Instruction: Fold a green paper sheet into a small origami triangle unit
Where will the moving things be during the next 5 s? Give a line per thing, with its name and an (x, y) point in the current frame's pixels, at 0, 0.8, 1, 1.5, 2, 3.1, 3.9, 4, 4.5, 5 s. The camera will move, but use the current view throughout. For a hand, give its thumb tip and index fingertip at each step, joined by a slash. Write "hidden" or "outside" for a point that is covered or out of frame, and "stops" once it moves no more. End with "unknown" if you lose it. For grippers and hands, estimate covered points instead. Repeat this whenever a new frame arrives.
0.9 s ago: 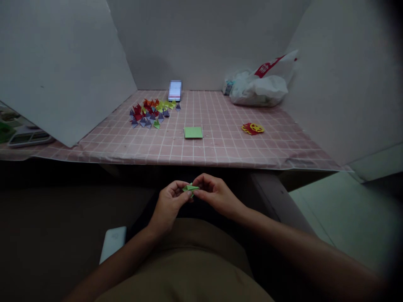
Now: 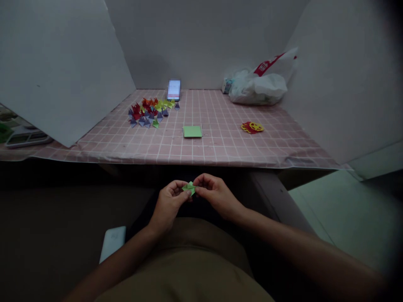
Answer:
left hand: (193, 191)/(191, 188) (191, 189)/(188, 186) (189, 189)/(189, 186) (190, 188)/(188, 190) (191, 189)/(189, 189) (191, 188)/(188, 191) (188, 188)/(182, 179) (187, 187)/(184, 180) (189, 188)/(190, 190) (190, 189)/(189, 190)

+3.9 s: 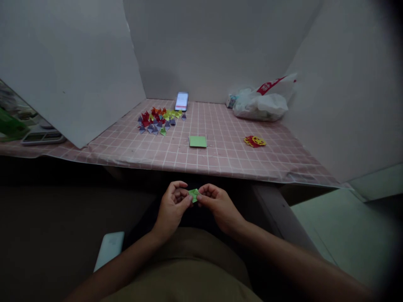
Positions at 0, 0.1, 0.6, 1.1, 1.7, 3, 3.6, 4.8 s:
left hand: (193, 195)/(187, 187) (192, 194)/(189, 187) (193, 196)/(193, 197) stops
right hand: (196, 197)/(200, 195) (197, 197)/(201, 195) (195, 200)/(197, 197) (197, 199)/(197, 195) (196, 200)/(198, 192) (198, 198)/(193, 195) (196, 199)/(197, 203) (197, 199)/(198, 203)

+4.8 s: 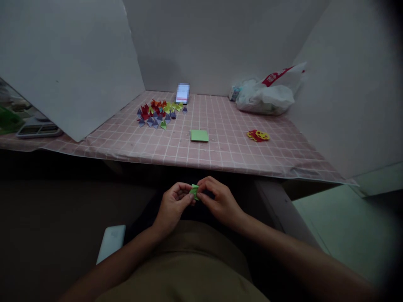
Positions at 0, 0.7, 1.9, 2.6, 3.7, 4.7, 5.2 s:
right hand: (199, 194)/(200, 198) (198, 195)/(196, 198) (197, 192)/(200, 187) (199, 187)/(204, 190) (198, 189)/(203, 191) (197, 194)/(195, 195) (199, 195)/(195, 198)

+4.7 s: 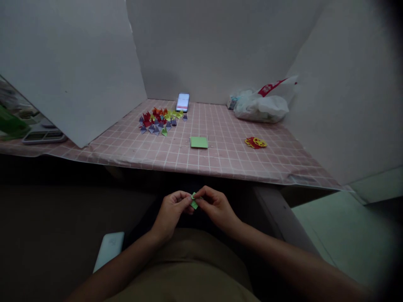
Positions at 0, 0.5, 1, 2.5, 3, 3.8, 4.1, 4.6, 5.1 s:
right hand: (197, 200)/(195, 201) (199, 201)/(194, 205) (198, 198)/(201, 197) (200, 197)/(201, 202) (197, 198)/(200, 203) (200, 201)/(201, 206) stops

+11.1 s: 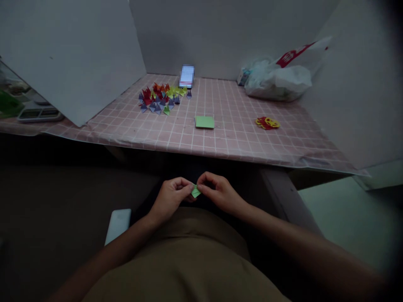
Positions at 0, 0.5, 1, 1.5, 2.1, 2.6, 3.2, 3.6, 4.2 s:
small folded green paper: (196, 191) (196, 188) (196, 191) (196, 192) (193, 186) stops
left hand: (196, 185)/(195, 189) (194, 185)/(195, 186) (196, 186)/(196, 188) (196, 186)/(197, 190) (192, 181)/(193, 186) (193, 181)/(194, 186) (193, 181)/(194, 185) (195, 182)/(195, 184) (197, 185)/(194, 178)

